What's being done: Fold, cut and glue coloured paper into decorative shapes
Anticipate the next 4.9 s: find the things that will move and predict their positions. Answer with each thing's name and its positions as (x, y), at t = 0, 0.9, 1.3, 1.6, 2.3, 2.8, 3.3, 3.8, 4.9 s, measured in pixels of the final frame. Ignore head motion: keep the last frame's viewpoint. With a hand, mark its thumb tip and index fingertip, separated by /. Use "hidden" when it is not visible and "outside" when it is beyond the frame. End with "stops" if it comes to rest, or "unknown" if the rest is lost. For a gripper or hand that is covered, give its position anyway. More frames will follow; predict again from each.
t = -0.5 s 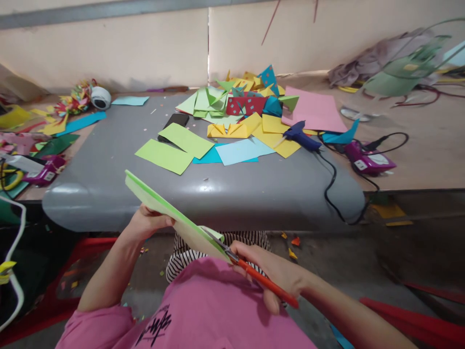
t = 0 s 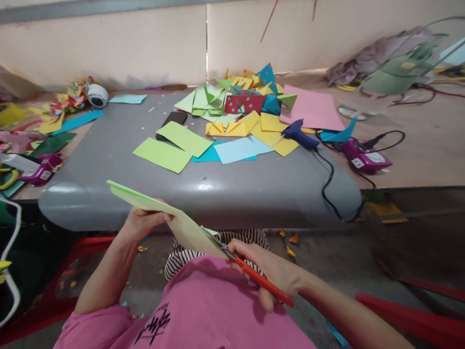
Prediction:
light green folded paper triangle: (173, 215) (172, 218) (173, 219) (173, 223) (176, 225) (176, 225) (180, 228) (183, 231) (194, 238)
left hand: (172, 216)/(167, 213) (171, 218)/(166, 215) (172, 220)/(168, 217) (173, 225)/(171, 222) (177, 228)/(177, 228) (181, 233)/(180, 227) (185, 234)/(183, 228) (184, 238)/(190, 224) (184, 216)/(185, 209)
right hand: (242, 315)/(238, 263) (240, 315)/(240, 264) (239, 312)/(242, 266) (239, 310)/(246, 268) (237, 311)/(243, 270) (237, 314)/(242, 265) (234, 311)/(242, 266) (239, 313)/(243, 265) (238, 294)/(229, 263)

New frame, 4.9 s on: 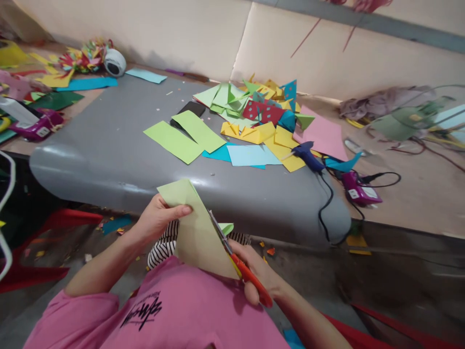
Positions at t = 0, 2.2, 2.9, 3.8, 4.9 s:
light green folded paper triangle: (198, 231) (195, 223) (199, 166) (223, 146) (201, 116)
scissors with red and yellow handles: (234, 257) hidden (259, 176) (270, 178) (270, 178)
left hand: (193, 208)/(191, 201) (198, 203)/(200, 199) (202, 138)/(198, 145) (225, 126)/(219, 129) (179, 107)/(174, 104)

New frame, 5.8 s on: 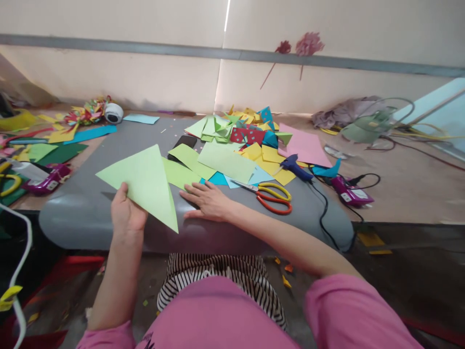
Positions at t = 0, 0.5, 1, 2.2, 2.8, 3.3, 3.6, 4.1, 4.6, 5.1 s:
light green folded paper triangle: (146, 182) (176, 181) (190, 183) (203, 197) (199, 196) stops
lime green paper rectangle: (180, 174) (195, 171) stops
left hand: (127, 182)/(133, 168) (163, 177)/(161, 176) (168, 178)/(167, 185) (201, 211)/(200, 217) (181, 209)/(177, 212) (168, 211)/(163, 212) (155, 207)/(149, 211) (201, 226)/(208, 211) (204, 232)/(207, 209) (203, 231)/(207, 209)
right hand: (185, 216)/(182, 193) (205, 205)/(200, 183) (192, 245)/(192, 215) (214, 212)/(213, 211) (212, 206)/(214, 209) (212, 205)/(218, 211) (211, 205)/(218, 210) (211, 205)/(217, 210) (213, 206)/(221, 210) (223, 207)/(228, 211)

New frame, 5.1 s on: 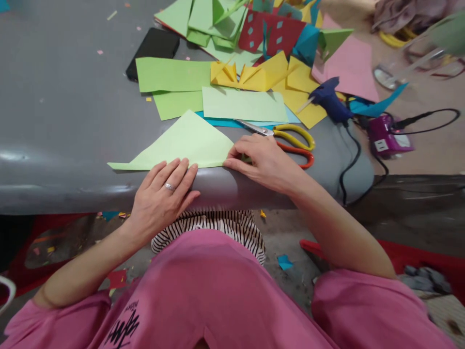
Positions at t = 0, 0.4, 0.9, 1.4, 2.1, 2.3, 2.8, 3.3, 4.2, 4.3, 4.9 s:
left hand: (195, 192)/(199, 164) (206, 196)/(204, 165) (204, 197)/(207, 164) (204, 193)/(195, 162) (133, 164)/(135, 171) (131, 164)/(128, 170) (123, 166)/(144, 142) (142, 176)/(167, 160) (162, 186)/(155, 159) (197, 190)/(189, 158) (215, 201)/(206, 161)
right hand: (224, 160)/(229, 165) (227, 160)/(235, 164) (251, 156)/(252, 156) (210, 181)/(204, 158) (210, 181)/(203, 157) (211, 181)/(203, 156) (210, 179)/(205, 158) (209, 178)/(207, 158) (208, 181)/(206, 160) (209, 181)/(206, 160) (247, 176)/(247, 153)

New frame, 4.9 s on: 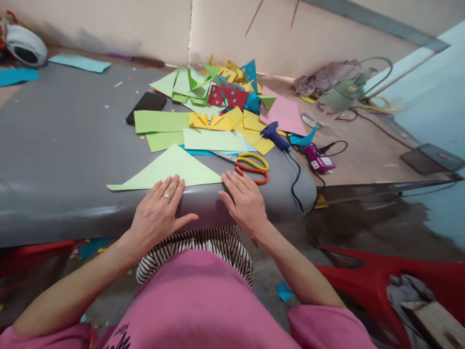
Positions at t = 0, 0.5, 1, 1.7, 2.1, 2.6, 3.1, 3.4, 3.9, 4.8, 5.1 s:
light green folded paper triangle: (174, 168) (176, 166) (183, 173) (184, 167) (183, 168) (179, 167) (182, 166) (181, 165) (186, 165) stops
left hand: (196, 213)/(187, 180) (156, 207)/(141, 177) (158, 191)/(162, 188) (167, 178)/(164, 182) (159, 176)/(151, 181) (134, 174)/(125, 176) (197, 210)/(190, 179) (197, 210)/(191, 179) (202, 209)/(193, 174) (195, 209)/(193, 180) (182, 210)/(172, 175)
right hand: (220, 191)/(218, 173) (201, 194)/(198, 181) (211, 186)/(208, 188) (197, 175)/(203, 179) (198, 175)/(206, 180) (198, 174)/(204, 179) (200, 174)/(206, 181) (204, 173)/(209, 180) (216, 171)/(220, 178) (212, 184)/(205, 173) (195, 195)/(192, 178)

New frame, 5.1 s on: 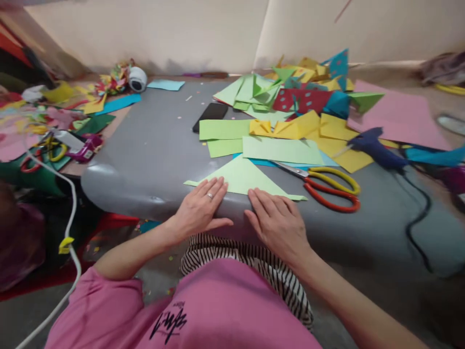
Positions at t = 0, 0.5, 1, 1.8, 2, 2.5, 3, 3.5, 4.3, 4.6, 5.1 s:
light green folded paper triangle: (241, 177) (227, 179) (229, 182) (255, 183) (264, 178) (280, 165) (267, 170) (264, 167) (247, 182) (235, 177) (233, 174)
left hand: (231, 221)/(225, 184) (235, 223)/(231, 189) (233, 219)/(236, 196) (249, 189)/(262, 187) (229, 182)/(246, 181) (247, 176)/(251, 159) (243, 171)/(253, 172) (202, 159)/(205, 153) (233, 188)/(239, 192) (216, 176)/(229, 176) (209, 166)/(219, 160)
right hand: (247, 209)/(245, 190) (234, 212)/(235, 193) (281, 221)/(288, 205) (267, 188)/(263, 188) (296, 187)/(288, 189) (318, 174)/(305, 174) (291, 181)/(279, 177) (290, 179)/(282, 177) (252, 197)/(249, 194) (266, 201)/(260, 195) (274, 187)/(259, 179)

